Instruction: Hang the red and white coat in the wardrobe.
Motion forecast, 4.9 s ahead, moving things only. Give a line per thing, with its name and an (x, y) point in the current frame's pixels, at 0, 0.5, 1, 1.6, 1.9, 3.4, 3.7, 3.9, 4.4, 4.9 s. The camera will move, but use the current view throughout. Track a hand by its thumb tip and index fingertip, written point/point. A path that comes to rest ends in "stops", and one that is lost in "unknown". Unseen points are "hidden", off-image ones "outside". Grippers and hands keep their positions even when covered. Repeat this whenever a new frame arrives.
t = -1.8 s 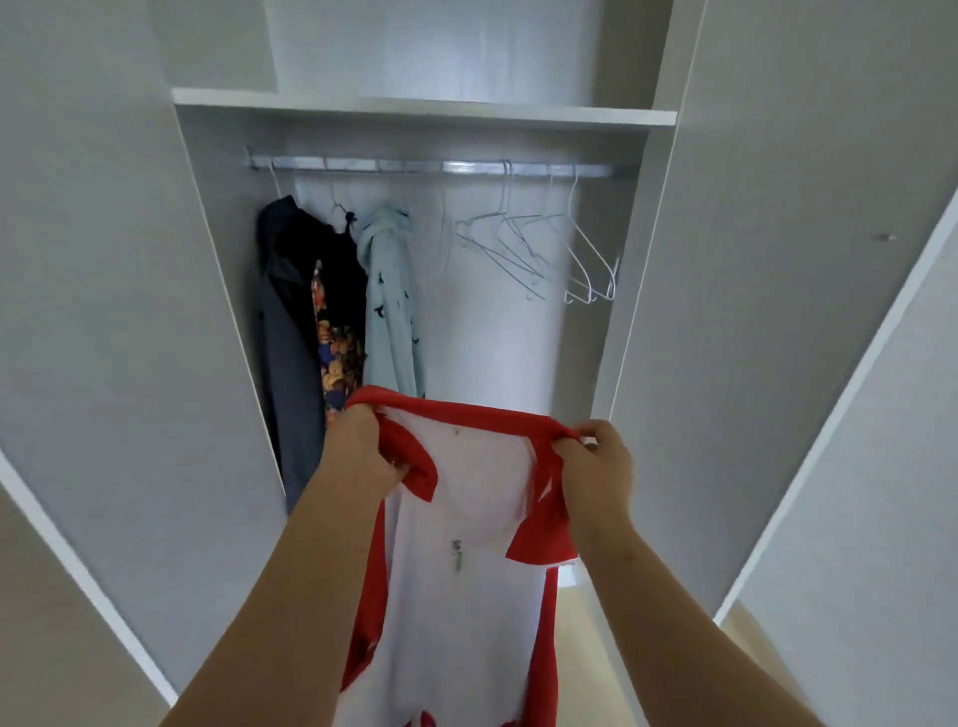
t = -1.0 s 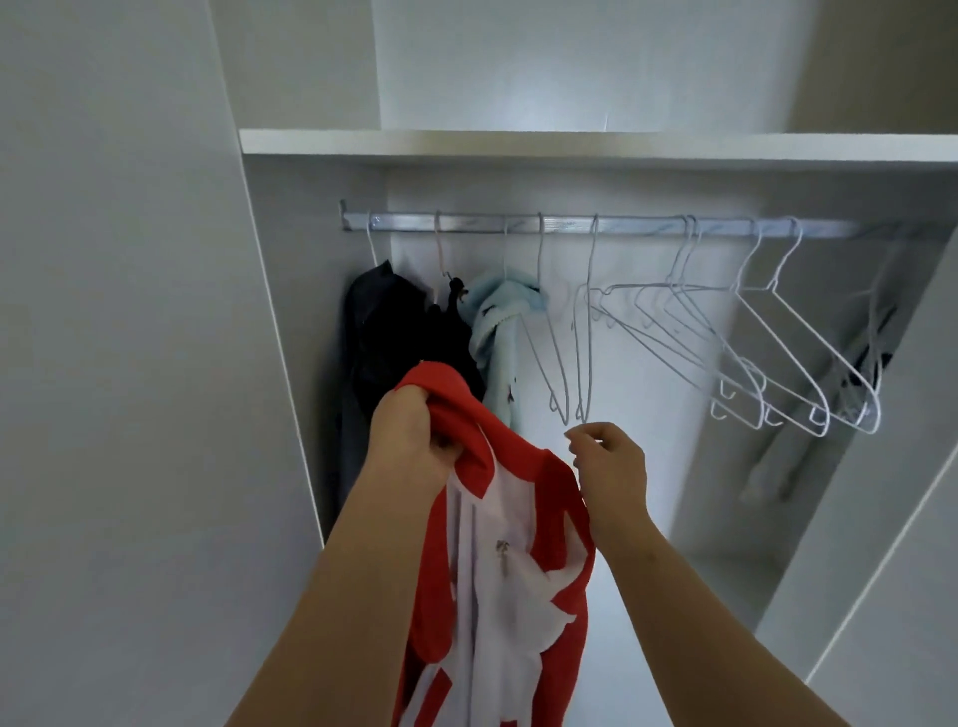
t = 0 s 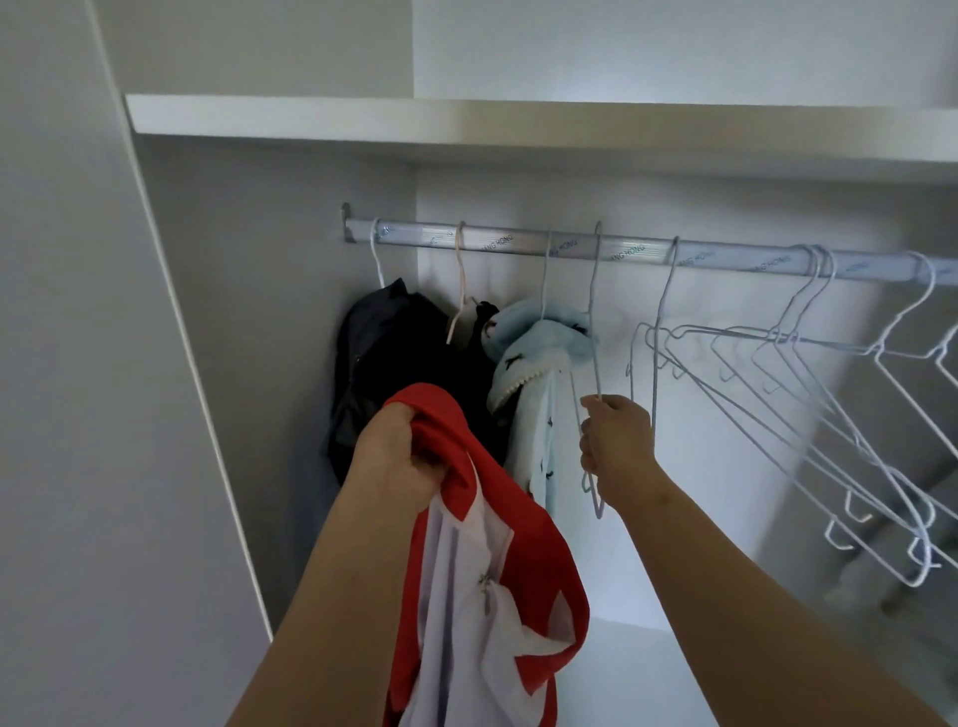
red and white jacket: (482, 567) (464, 623) outside hidden hidden hidden hidden hidden hidden hidden
white wire hanger: (590, 390) (584, 374) (573, 423) outside hidden hidden hidden hidden hidden hidden
left hand: (433, 395)/(436, 404) (425, 425)/(431, 437) (396, 488)/(420, 496) outside unknown
right hand: (590, 407)/(586, 403) (588, 410)/(573, 410) (565, 501)/(547, 498) unknown

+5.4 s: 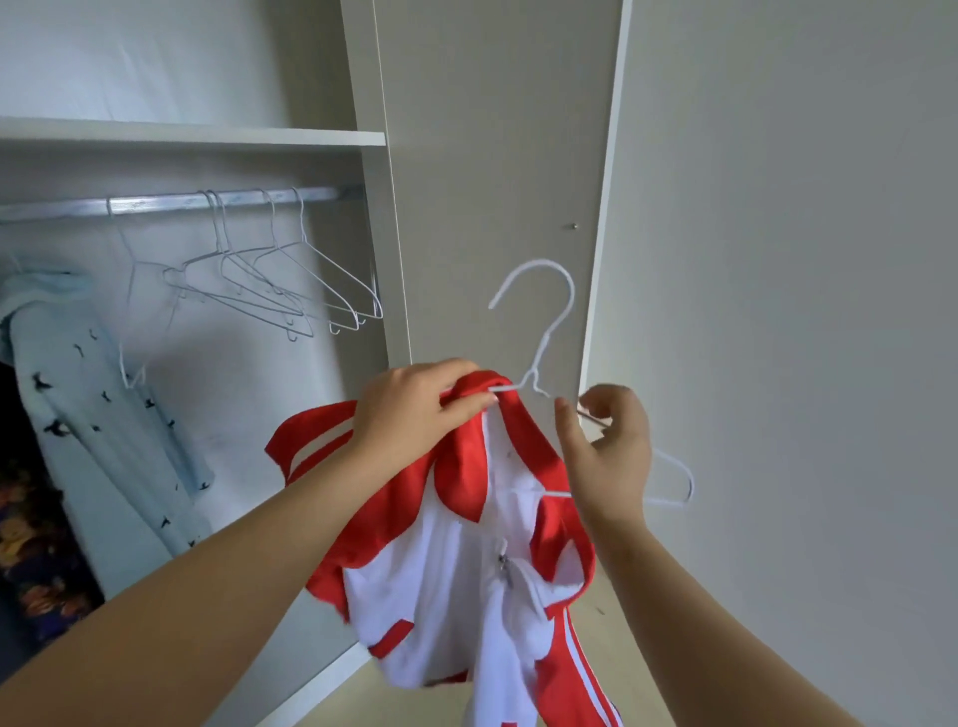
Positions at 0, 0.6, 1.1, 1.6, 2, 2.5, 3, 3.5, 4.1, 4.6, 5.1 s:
red and white jacket: (457, 547) (392, 545) (392, 539) (380, 566) (392, 579) (393, 558) (441, 587) (474, 589) (474, 571) (459, 572) (463, 581)
white wire hanger: (539, 427) (429, 381) (349, 407) (320, 429) (351, 441) (349, 429) (431, 447) (466, 446) (473, 440) (452, 436) (474, 448)
left hand: (502, 392)/(480, 370) (387, 340)/(383, 324) (298, 381)/(318, 378) (349, 392)/(352, 400) (374, 421)/(367, 429) (372, 402)/(365, 406) (437, 419)/(424, 416) (481, 501)/(458, 502) (447, 463)/(448, 444) (435, 418)/(409, 412) (433, 453)/(405, 459)
right hand: (566, 397)/(576, 405) (541, 498)/(532, 484) (551, 457)/(547, 440) (543, 468)/(545, 466) (548, 425)/(566, 447) (569, 387)/(560, 388) (508, 402)/(516, 450) (548, 421)/(545, 468) (516, 418)/(552, 468) (561, 408)/(578, 451) (529, 395)/(545, 455)

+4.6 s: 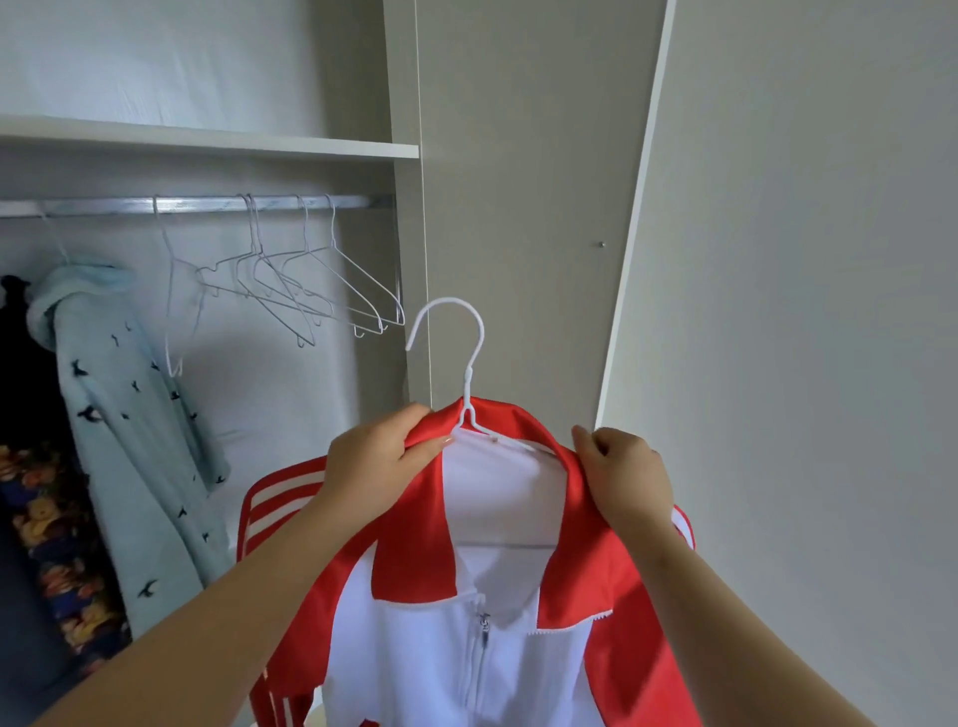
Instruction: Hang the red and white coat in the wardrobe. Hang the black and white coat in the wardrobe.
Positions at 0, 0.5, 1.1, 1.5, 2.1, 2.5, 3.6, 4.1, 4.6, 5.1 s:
red and white jacket: (472, 585) (473, 591) (403, 566) (270, 482) (107, 399) (100, 339) (98, 361) (91, 369) (113, 387) hidden
white wire hanger: (472, 447) (493, 460) (416, 457) (265, 406) (116, 326) (122, 253) (99, 235) (72, 229) hidden hidden
left hand: (456, 427)/(430, 419) (453, 462)/(424, 466) (332, 461)/(339, 460) (183, 396)/(196, 397) (73, 335)/(74, 315) (66, 323)/(68, 308) (67, 318)/(69, 308) (82, 325)/(88, 318) (300, 447)/(304, 447) outside
right hand: (582, 425)/(597, 470) (550, 410)/(563, 472) (457, 452)/(457, 485) (295, 429)/(289, 446) (139, 365)/(128, 372) (139, 285)/(128, 291) (120, 306)/(125, 305) (139, 331)/(135, 345) (333, 472)/(330, 471) outside

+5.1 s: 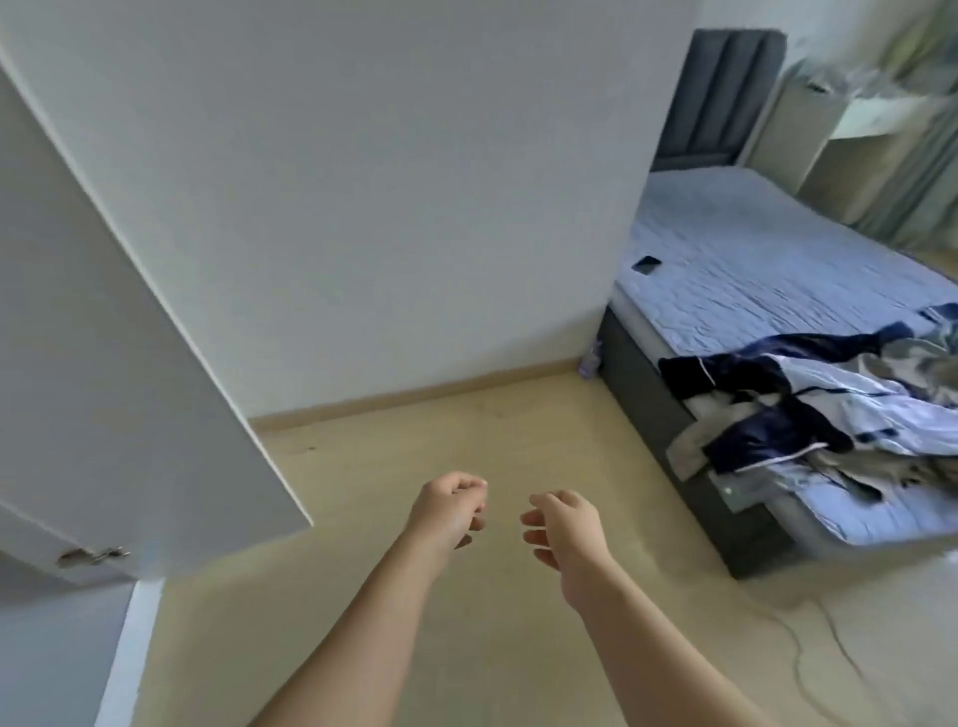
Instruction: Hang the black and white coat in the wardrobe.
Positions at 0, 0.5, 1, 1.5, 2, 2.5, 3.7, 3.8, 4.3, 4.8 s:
black and white jacket: (853, 408) (853, 408) (853, 408) (853, 408) (853, 408) (892, 437) (850, 459) (841, 462) (834, 478) (842, 480)
left hand: (481, 484)/(490, 488) (726, 427)/(738, 430) (843, 360)/(851, 363) outside (923, 395)/(922, 400) (879, 419)/(896, 421) (834, 378)/(832, 380) (825, 393)/(821, 395) (848, 401)/(840, 389) (863, 412)/(868, 418)
right hand: (533, 499)/(526, 504) (775, 474)/(772, 470) (876, 406)/(880, 400) outside outside (920, 447)/(920, 445) (902, 449)/(903, 452) (905, 454)/(900, 457) (913, 426)/(935, 436) (910, 460)/(911, 462)

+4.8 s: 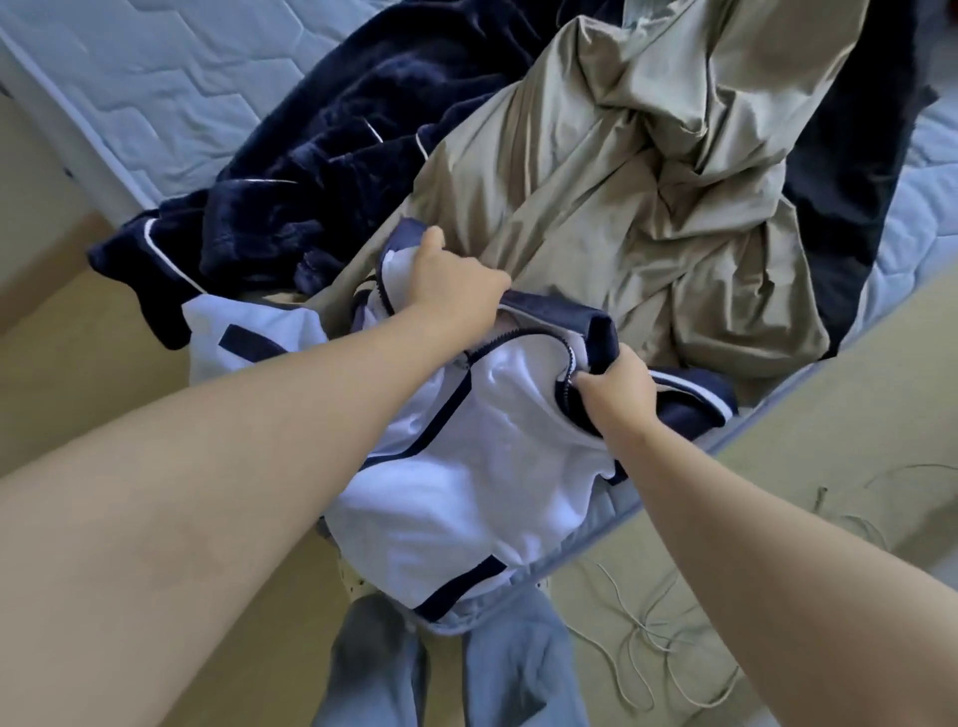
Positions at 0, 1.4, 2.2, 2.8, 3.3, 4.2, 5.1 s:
black and white jacket: (472, 427) outside hidden hidden hidden hidden hidden

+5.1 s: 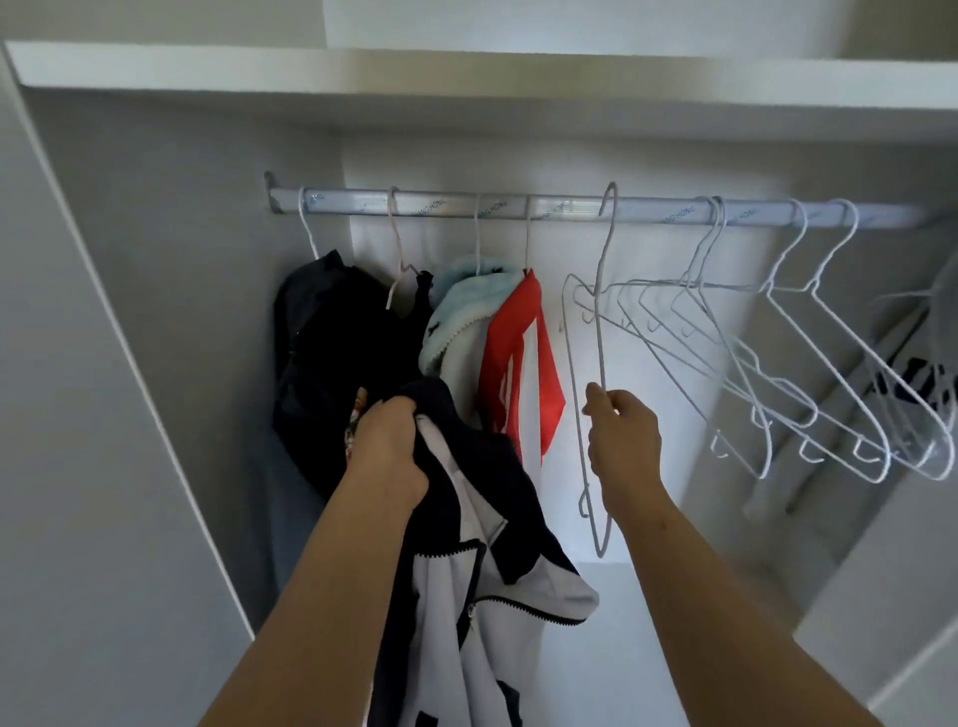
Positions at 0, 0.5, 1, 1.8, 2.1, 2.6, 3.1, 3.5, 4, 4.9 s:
white wire hanger: (591, 382) (712, 599) outside outside outside outside (785, 657) (812, 676) (492, 629) (535, 603)
right hand: (595, 380)/(580, 406) (682, 683)/outside outside outside outside outside outside outside/(683, 687) outside outside/(723, 724)

